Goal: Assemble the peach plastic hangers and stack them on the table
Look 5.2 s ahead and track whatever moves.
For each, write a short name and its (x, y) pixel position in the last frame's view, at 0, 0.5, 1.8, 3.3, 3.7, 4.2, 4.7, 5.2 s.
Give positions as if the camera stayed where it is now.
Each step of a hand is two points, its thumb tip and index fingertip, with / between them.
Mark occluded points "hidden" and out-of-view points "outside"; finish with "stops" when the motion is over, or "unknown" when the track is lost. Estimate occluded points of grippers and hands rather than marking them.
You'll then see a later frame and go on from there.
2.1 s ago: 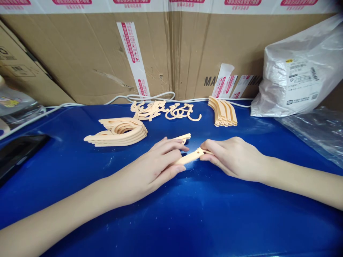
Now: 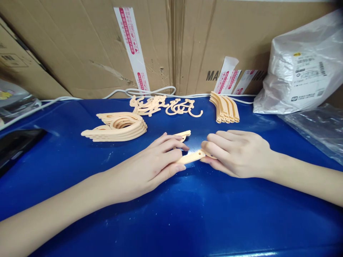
peach folding plastic hanger: (188, 157) (188, 158) (185, 159) (177, 168) (177, 169) (174, 174) (174, 166) (174, 158)
left hand: (184, 165)/(186, 170) (183, 167)/(188, 169) (179, 159)/(185, 151) (171, 149)/(177, 130) (172, 147)/(175, 140) (172, 151)/(178, 148) (173, 156)/(183, 147) (174, 160)/(185, 143)
right hand: (202, 157)/(210, 153) (200, 160)/(208, 155) (204, 160)/(208, 158) (207, 174)/(195, 170) (202, 205)/(204, 183) (205, 203)/(195, 191) (205, 186)/(191, 187) (198, 174)/(192, 173)

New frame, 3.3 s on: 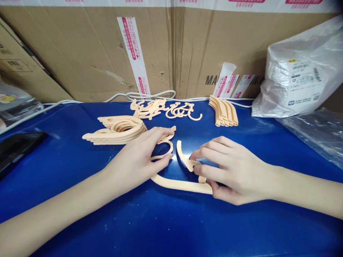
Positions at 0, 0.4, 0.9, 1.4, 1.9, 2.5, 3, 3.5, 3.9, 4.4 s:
peach folding plastic hanger: (177, 171) (177, 173) (174, 177) (175, 170) (174, 162) (175, 161) (187, 167) (192, 175) (186, 158) (186, 149)
left hand: (171, 153)/(177, 135) (172, 152)/(175, 144) (172, 155)/(178, 152) (173, 160)/(183, 151) (174, 164)/(185, 147) (168, 150)/(184, 145) (168, 156)/(186, 143) (183, 193)/(191, 151) (177, 170)/(183, 140) (178, 165)/(175, 143)
right hand: (206, 178)/(195, 174) (201, 208)/(203, 186) (204, 206)/(195, 194) (204, 189)/(191, 190) (198, 178)/(192, 177) (203, 158)/(196, 157) (201, 156)/(198, 154) (200, 174)/(189, 166) (200, 148)/(199, 148) (201, 147)/(207, 152)

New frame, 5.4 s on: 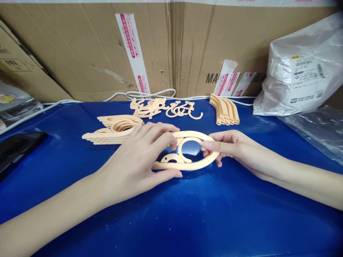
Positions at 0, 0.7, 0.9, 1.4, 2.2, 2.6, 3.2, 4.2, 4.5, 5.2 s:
peach folding plastic hanger: (185, 151) (188, 154) (188, 157) (186, 154) (185, 159) (185, 159) (186, 155) (126, 126) (115, 122) (116, 122)
left hand: (181, 170)/(174, 152) (180, 169)/(185, 139) (178, 169)/(189, 137) (179, 171)/(177, 148) (176, 171)/(172, 159) (175, 171)/(172, 159) (178, 166)/(189, 138) unknown
right hand: (201, 146)/(202, 155) (203, 153)/(210, 161) (202, 155)/(211, 162) (202, 152)/(208, 161) (199, 160)/(203, 164) (198, 164)/(205, 165) (201, 154)/(194, 147) (214, 156)/(201, 140) stops

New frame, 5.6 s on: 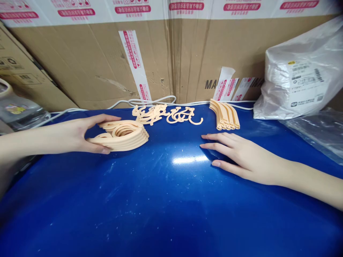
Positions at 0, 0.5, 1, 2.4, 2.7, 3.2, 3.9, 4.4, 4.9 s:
left hand: (112, 147)/(118, 120) (112, 146)/(117, 120) (114, 146)/(119, 119) (129, 146)/(133, 112) (129, 145)/(132, 112) (125, 144)/(129, 113) (127, 144)/(129, 111) (126, 145)/(129, 112) (130, 144)/(130, 113)

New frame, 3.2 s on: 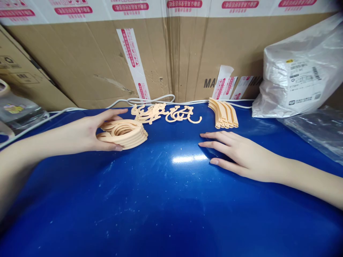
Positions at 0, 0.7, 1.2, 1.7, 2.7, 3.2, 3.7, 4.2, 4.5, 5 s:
pair of curved peach hanger arms: hidden hidden hidden hidden (234, 110) (234, 110) (234, 110) (234, 110) (236, 111) (242, 102)
left hand: (123, 143)/(127, 111) (125, 142)/(127, 110) (125, 144)/(127, 111) (128, 142)/(128, 111) (191, 165)/(189, 144) (189, 167)/(188, 144) (191, 167)/(190, 144) (189, 166)/(189, 145) (188, 166)/(188, 144) (186, 167)/(186, 145)
right hand: (212, 161)/(200, 147) (213, 161)/(200, 147) (212, 161)/(200, 147) (212, 161)/(200, 147) (215, 161)/(202, 145) (215, 162)/(201, 147) (243, 109)/(235, 105) (231, 110)/(237, 105) (232, 112)/(236, 107) (242, 110)/(238, 100)

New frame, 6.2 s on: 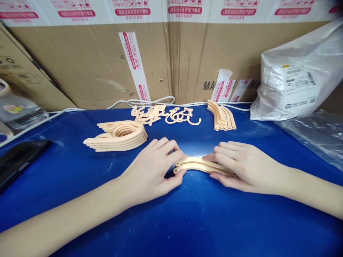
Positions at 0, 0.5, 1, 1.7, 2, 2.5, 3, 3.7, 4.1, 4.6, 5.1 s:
peach plastic hanger hook: (191, 121) (191, 121) (191, 121) (191, 121) (191, 121) (189, 120) (189, 119) (177, 139) (175, 144) stops
left hand: (185, 168)/(185, 164) (184, 171)/(185, 166) (181, 175)/(183, 168) (184, 177)/(187, 168) (168, 152)/(176, 148) (168, 151)/(172, 140) (168, 150)/(172, 140) (165, 148)/(168, 139) (164, 149)/(167, 139) (165, 148)/(167, 139) (154, 124)/(154, 121)
right hand: (213, 176)/(213, 167) (213, 178)/(209, 165) (214, 182)/(209, 168) (212, 185)/(205, 167) (216, 151)/(213, 145) (192, 122)/(194, 121) (191, 121)/(194, 122) (181, 143)/(184, 147) (174, 150)/(181, 153) (172, 146)/(180, 148) (214, 147)/(202, 142)

